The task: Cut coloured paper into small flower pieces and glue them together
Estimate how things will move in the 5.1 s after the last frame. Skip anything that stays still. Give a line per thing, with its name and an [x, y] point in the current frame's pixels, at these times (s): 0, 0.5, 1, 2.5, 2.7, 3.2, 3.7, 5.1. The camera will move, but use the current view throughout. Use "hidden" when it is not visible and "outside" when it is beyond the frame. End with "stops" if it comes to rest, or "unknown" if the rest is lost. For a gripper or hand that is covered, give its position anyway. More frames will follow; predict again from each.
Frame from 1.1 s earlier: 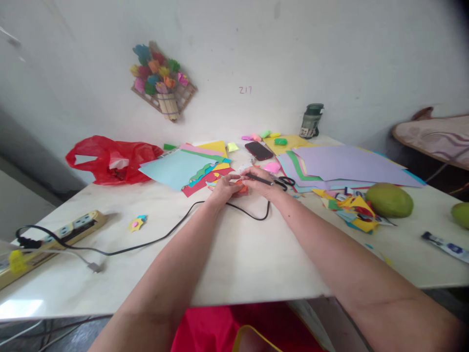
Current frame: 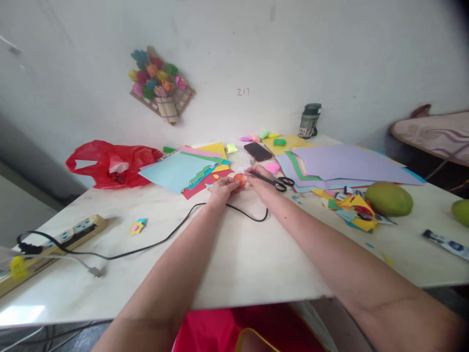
black pen: [261, 178] [260, 178] [262, 177] [266, 165] [265, 164] [262, 164] stops

